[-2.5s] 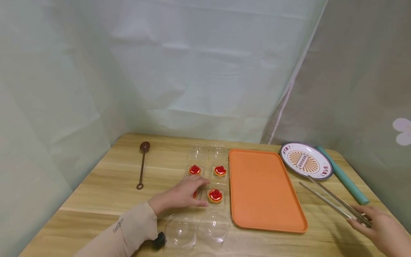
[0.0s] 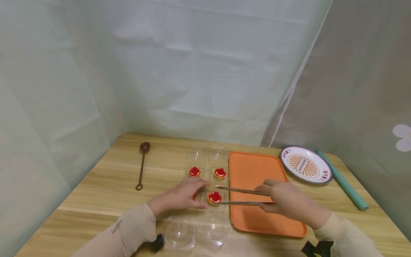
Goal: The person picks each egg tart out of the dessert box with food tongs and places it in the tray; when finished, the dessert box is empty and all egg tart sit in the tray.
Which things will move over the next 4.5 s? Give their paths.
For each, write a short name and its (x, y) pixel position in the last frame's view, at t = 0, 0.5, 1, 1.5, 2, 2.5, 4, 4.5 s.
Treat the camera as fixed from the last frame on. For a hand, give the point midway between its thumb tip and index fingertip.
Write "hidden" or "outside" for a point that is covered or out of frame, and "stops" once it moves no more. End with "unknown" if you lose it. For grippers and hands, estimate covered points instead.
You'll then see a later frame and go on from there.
metal food tongs: (249, 198) (245, 199) (244, 199) (245, 199) (248, 195) (257, 192) (286, 208) (287, 212)
red-topped egg tart: (215, 198) (215, 198) (215, 198) (216, 197) (218, 192) (225, 187) (256, 201) (256, 204)
right hand: (251, 200) (245, 201) (244, 203) (245, 201) (249, 199) (259, 195) (290, 215) (291, 219)

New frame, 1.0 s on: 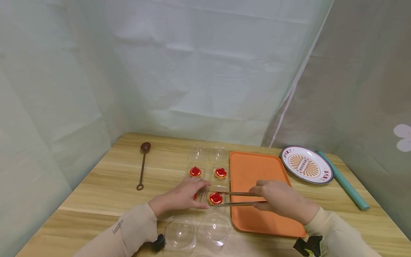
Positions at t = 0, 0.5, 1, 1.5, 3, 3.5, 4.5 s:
metal food tongs: (245, 199) (246, 199) (249, 195) (259, 192) (288, 209) (288, 212) (276, 200)
red-topped egg tart: (216, 198) (217, 197) (219, 192) (226, 187) (257, 201) (257, 204) (257, 205)
right hand: (245, 203) (246, 201) (250, 199) (260, 195) (291, 215) (292, 219) (283, 207)

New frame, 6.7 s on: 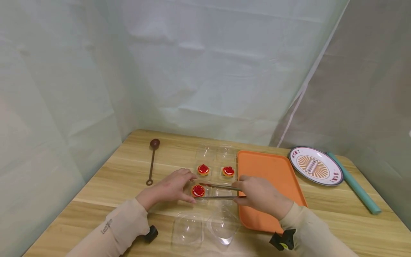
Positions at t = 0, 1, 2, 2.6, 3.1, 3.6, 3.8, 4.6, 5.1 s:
metal food tongs: (225, 193) (232, 190) (255, 188) (268, 191) (274, 196) (277, 202) (277, 204) (275, 204) (271, 193)
red-topped egg tart: (198, 191) (203, 186) (225, 181) (239, 183) (245, 187) (247, 194) (246, 197) stops
right hand: (228, 197) (232, 194) (259, 194) (273, 197) (280, 202) (280, 208) (280, 209) (279, 209) (276, 199)

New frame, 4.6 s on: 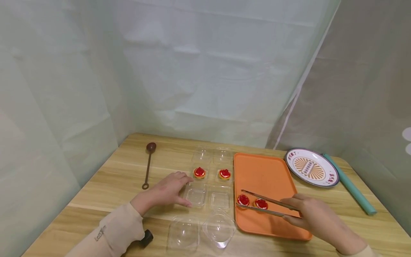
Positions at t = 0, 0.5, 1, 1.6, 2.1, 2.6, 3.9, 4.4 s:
metal food tongs: (272, 206) (268, 195) (257, 181) (249, 177) (248, 176) (247, 176) (250, 175) hidden
left hand: (185, 194) (186, 188) (201, 169) (216, 170) stops
right hand: (275, 212) (272, 202) (262, 187) (253, 181) (250, 181) (249, 180) (252, 180) unknown

